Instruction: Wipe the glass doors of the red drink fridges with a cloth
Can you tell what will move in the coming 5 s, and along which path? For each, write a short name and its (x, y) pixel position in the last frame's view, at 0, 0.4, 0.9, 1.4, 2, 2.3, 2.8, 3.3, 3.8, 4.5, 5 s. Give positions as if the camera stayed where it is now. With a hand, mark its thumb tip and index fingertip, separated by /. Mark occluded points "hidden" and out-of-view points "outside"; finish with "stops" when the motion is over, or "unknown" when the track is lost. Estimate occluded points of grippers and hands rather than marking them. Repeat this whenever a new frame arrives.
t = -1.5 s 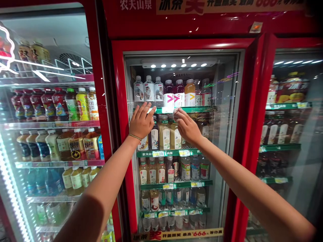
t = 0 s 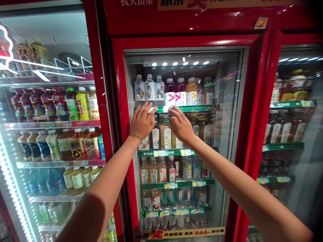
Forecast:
white cleaning cloth: (171, 109) (165, 107) (172, 106) (168, 103) (156, 112) (148, 114) (144, 104) (135, 108) (135, 123) (148, 116) (153, 117)
left hand: (152, 117)/(157, 108) (147, 115)/(153, 108) (143, 113)/(146, 106) (144, 116)/(147, 107) (138, 127)/(144, 120) (136, 127)/(142, 124) (130, 126)/(135, 121) (126, 132)/(129, 127) (125, 135)/(129, 128) (127, 136)/(133, 129) (136, 138)/(143, 132)
right hand: (174, 118)/(167, 115) (168, 119)/(161, 116) (168, 117)/(162, 114) (165, 116)/(158, 112) (157, 122)/(151, 119) (152, 123)/(144, 121) (148, 117)/(140, 113) (139, 118)/(131, 117) (141, 131)/(134, 130) (149, 127)/(141, 125) (160, 126)/(152, 125)

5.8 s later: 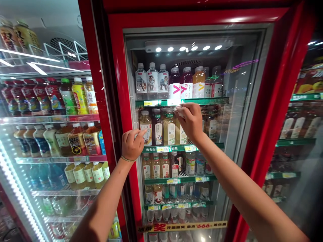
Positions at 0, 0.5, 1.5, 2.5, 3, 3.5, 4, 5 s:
white cleaning cloth: (179, 112) (181, 118) (200, 119) (213, 116) (216, 114) (245, 112) (235, 113) (234, 114)
left hand: (139, 136)/(146, 129) (158, 129)/(165, 124) (180, 117)/(187, 110) (179, 119)/(187, 109) (178, 119)/(188, 110) (203, 123)/(213, 114) (209, 126)/(218, 117) (207, 127)/(215, 120)
right hand: (173, 116)/(171, 114) (181, 117)/(180, 117) (200, 121)/(198, 118) (209, 125)/(207, 112) (216, 124)/(217, 111) (235, 127)/(240, 113) (232, 125)/(242, 110) (232, 127)/(240, 112)

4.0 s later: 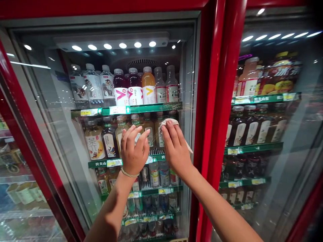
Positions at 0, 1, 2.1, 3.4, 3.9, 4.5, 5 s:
white cleaning cloth: (170, 126) (170, 126) (188, 120) (187, 126) (177, 121) (174, 125) (185, 124)
right hand: (173, 139)/(169, 124) (173, 140)/(169, 126) (181, 137)/(181, 120) (181, 137)/(182, 121) (178, 138)/(176, 121) stops

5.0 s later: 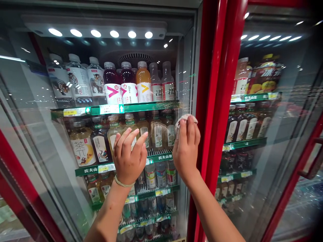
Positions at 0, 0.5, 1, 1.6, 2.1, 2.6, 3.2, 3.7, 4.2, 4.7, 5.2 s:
white cleaning cloth: (185, 122) (164, 123) (169, 126) (170, 119) (159, 123) (166, 123) (165, 118) (152, 126) (148, 123) (138, 125) (148, 128)
left hand: (141, 144)/(146, 134) (141, 144)/(146, 135) (141, 145)/(146, 134) (140, 145)/(145, 135) (138, 145)/(143, 135) (137, 144)/(140, 134) (136, 144)/(140, 135) (133, 142)/(135, 132) (115, 144)/(117, 133) stops
right hand: (176, 137)/(177, 121) (167, 140)/(163, 125) (168, 140)/(161, 125) (167, 136)/(161, 121) (161, 138)/(153, 123) (162, 137)/(155, 122) (163, 137)/(155, 121) (156, 139)/(146, 125) (149, 139)/(136, 124) (146, 140)/(130, 127) (149, 141)/(136, 128)

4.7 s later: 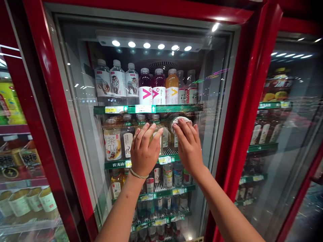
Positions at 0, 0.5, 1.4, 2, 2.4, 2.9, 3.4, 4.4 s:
white cleaning cloth: (181, 123) (190, 125) (200, 141) (174, 130) (170, 128) (182, 131) (167, 120) (179, 127)
left hand: (157, 139)/(163, 130) (157, 140)/(163, 131) (203, 133)/(193, 130) (185, 135)/(181, 126) (172, 132)/(176, 129) (180, 131)/(185, 128) (173, 126)/(175, 124) (179, 128)/(185, 124)
right hand: (183, 137)/(179, 123) (187, 138)/(183, 124) (204, 156)/(206, 141) (197, 156)/(205, 144) (195, 155)/(204, 144) (198, 126)/(210, 107) (197, 126)/(208, 107) unknown

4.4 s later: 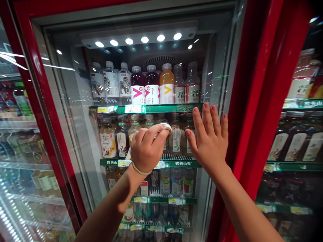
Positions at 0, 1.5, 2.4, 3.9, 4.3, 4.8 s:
white cleaning cloth: (159, 130) (161, 131) (155, 123) (149, 126) (145, 126) (153, 135)
left hand: (160, 132)/(166, 128) (160, 132)/(167, 127) (159, 130)/(165, 124) (153, 133)/(159, 127) (150, 132)/(156, 126) (150, 138)/(156, 132)

